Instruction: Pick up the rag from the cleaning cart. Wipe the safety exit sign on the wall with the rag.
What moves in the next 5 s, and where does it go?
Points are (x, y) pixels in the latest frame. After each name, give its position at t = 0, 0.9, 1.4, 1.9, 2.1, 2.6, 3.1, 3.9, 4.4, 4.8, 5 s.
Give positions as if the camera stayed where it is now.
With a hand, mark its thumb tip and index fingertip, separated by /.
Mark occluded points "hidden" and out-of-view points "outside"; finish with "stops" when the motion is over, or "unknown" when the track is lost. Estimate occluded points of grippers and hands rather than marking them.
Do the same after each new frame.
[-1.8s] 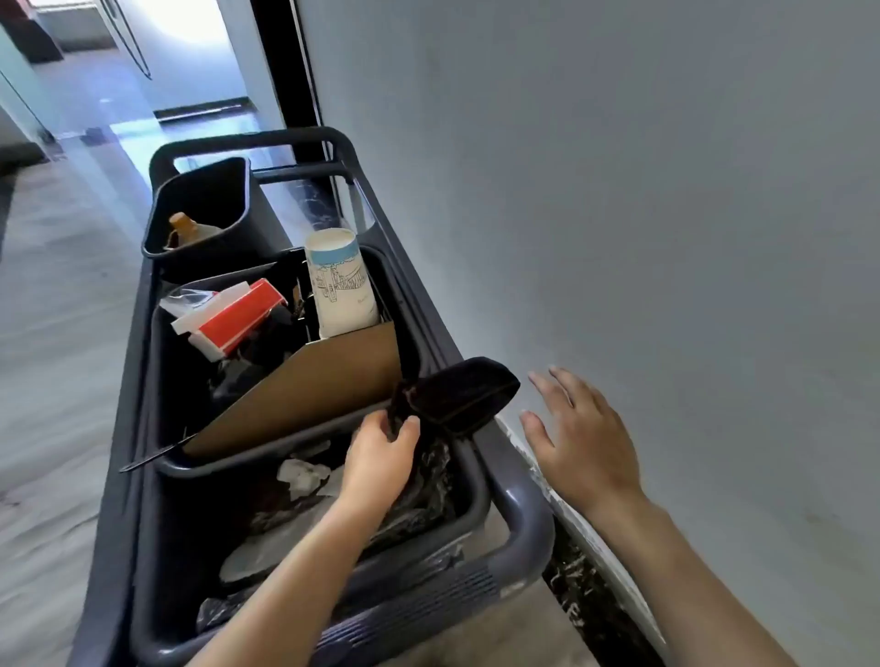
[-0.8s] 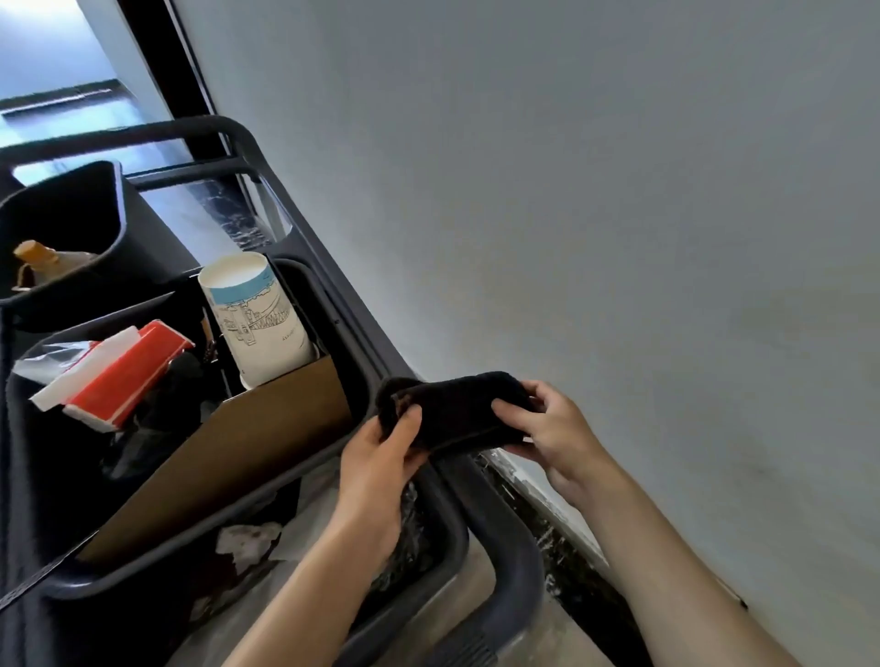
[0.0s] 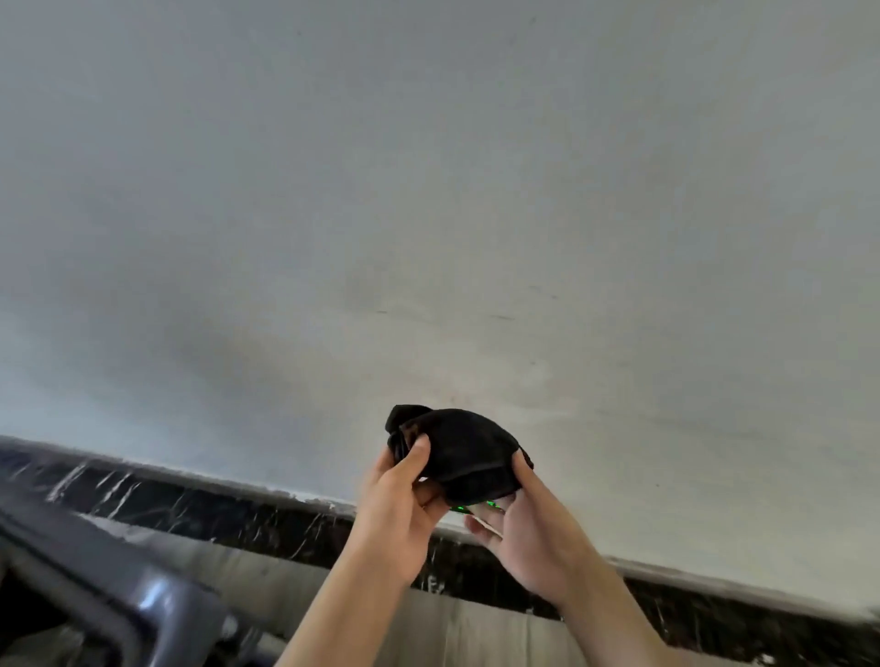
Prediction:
black rag: (461, 451) (486, 475) (476, 486) (490, 501) (493, 503) (458, 469) (426, 480) (460, 486) (488, 493) stops
left hand: (427, 439)/(439, 423) (454, 482)/(454, 481) (439, 491)/(437, 485) (430, 446)/(434, 423) (440, 431)/(450, 413) (447, 425)/(455, 408) stops
right hand: (506, 453)/(475, 451) (499, 468)/(481, 464) (485, 485)/(479, 473) (493, 503)/(494, 488) (490, 505)/(493, 492) (458, 480)/(464, 463) (424, 498)/(416, 477) (462, 513)/(452, 483) (489, 512)/(480, 485) (498, 512)/(491, 487) (497, 506)/(492, 488)

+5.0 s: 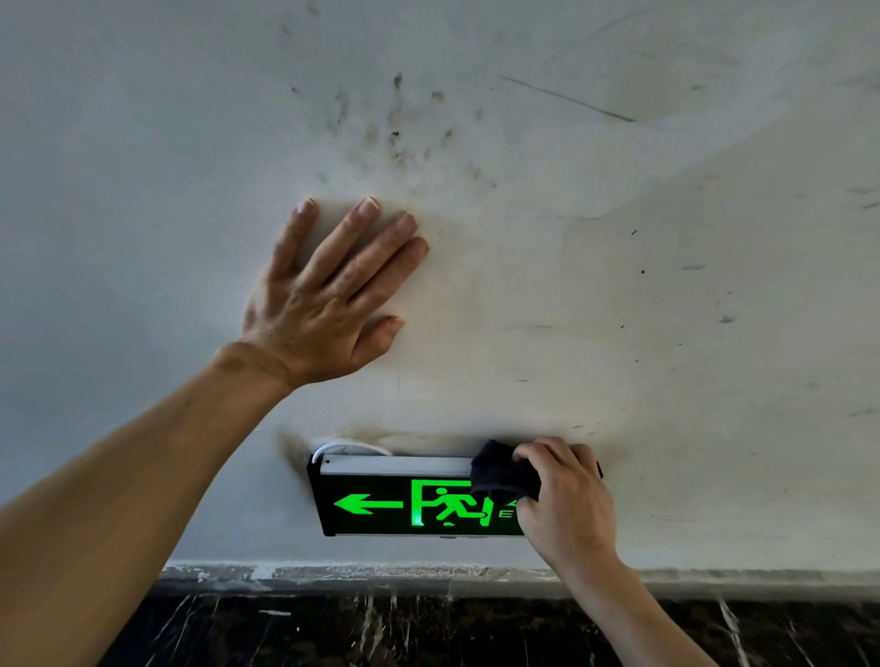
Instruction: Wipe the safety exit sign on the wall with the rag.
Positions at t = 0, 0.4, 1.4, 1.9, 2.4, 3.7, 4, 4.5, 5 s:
black rag: (512, 469) (599, 553) (604, 500) (595, 518) (585, 546) (516, 584) (461, 589) (381, 592) (322, 593)
right hand: (533, 501)/(516, 463) (591, 561)/(588, 526) (594, 499)/(611, 461) (591, 518)/(601, 502) (584, 550)/(585, 529) (509, 568)/(520, 547) (454, 578)/(462, 554) (375, 589)/(385, 558) (322, 595)/(331, 556)

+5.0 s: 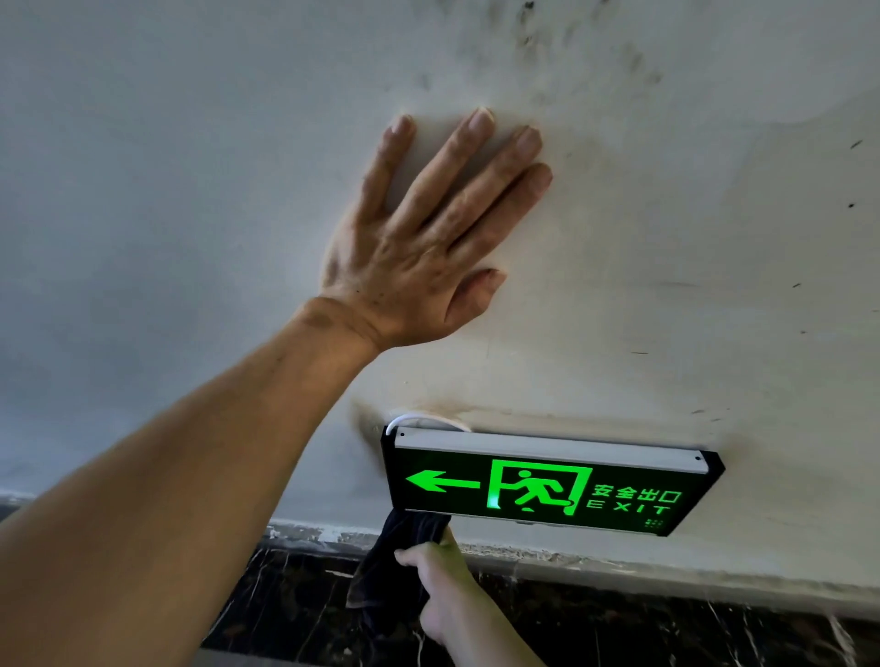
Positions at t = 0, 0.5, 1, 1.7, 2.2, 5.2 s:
black rag: (393, 567) (382, 570) (706, 555) (596, 508) (445, 491) (655, 534)
right hand: (394, 569)/(401, 530) (380, 588)/(396, 535) (678, 550)/(737, 541) (572, 510)/(611, 483) (446, 515)/(443, 469) (717, 537)/(734, 527)

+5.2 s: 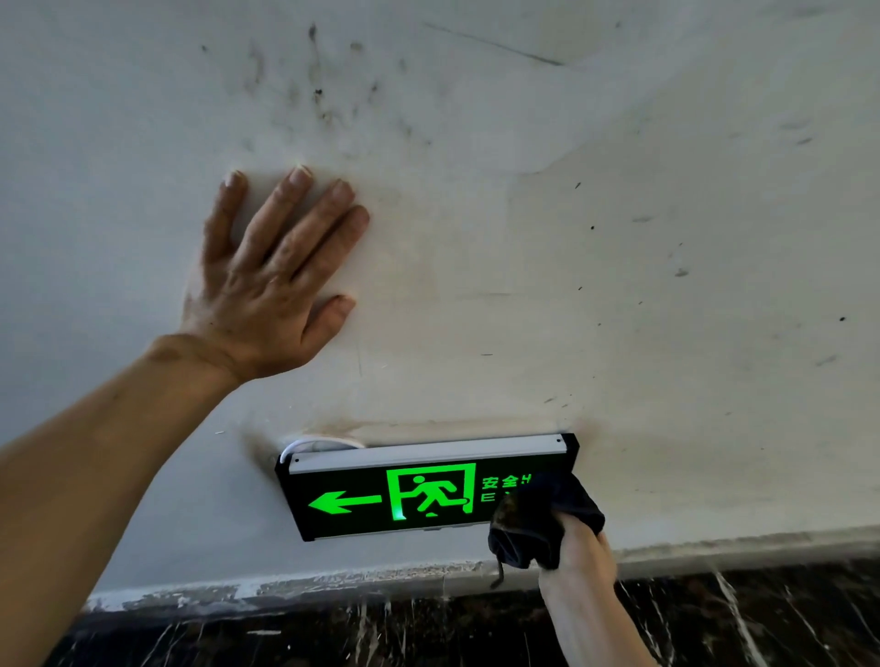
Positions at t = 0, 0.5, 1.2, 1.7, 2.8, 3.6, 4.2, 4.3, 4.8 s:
black rag: (540, 517) (528, 489) (369, 534) (217, 495) (285, 534) (328, 590) (358, 578) (368, 568) (410, 571)
left hand: (347, 279)/(346, 192) (375, 329)/(366, 234) (357, 488)/(386, 476) (199, 484)/(196, 470) (286, 548)/(291, 522) (323, 593)/(317, 564) (350, 582)/(355, 529) (364, 575)/(372, 513) (407, 559)/(398, 481)
right hand: (587, 508)/(601, 498) (526, 468)/(535, 446) (375, 457)/(413, 394) (396, 260)/(404, 172) (389, 255)/(398, 167) (389, 252)/(398, 165) (395, 367)/(399, 278) (391, 431)/(386, 347) (427, 520)/(419, 492)

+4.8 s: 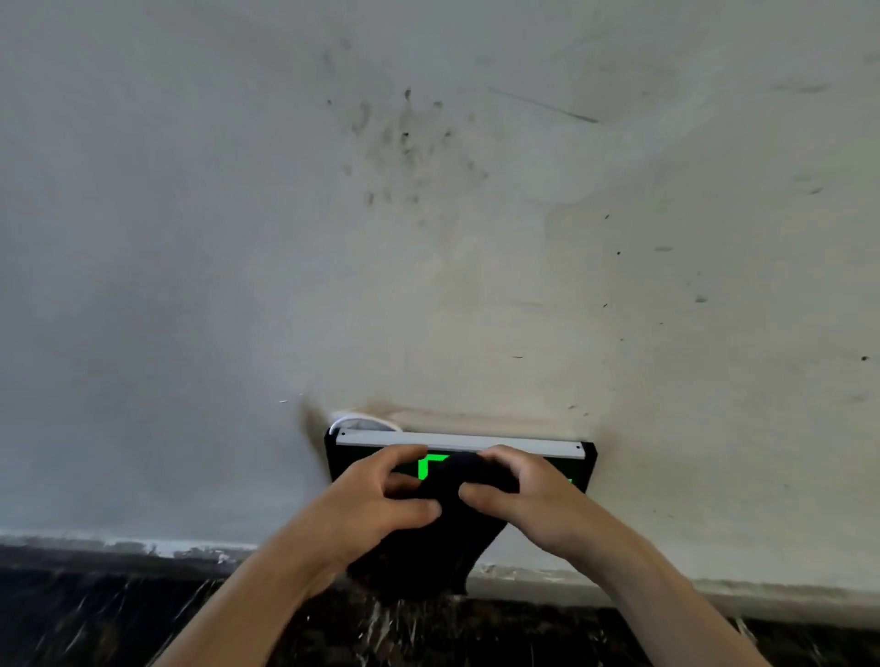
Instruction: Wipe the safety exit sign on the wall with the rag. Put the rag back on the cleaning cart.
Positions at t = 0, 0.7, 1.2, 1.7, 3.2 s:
black rag: (437, 529) outside hidden hidden hidden
left hand: (436, 517)/(432, 458) outside/(411, 23) unknown
right hand: (456, 485)/(451, 465) outside unknown

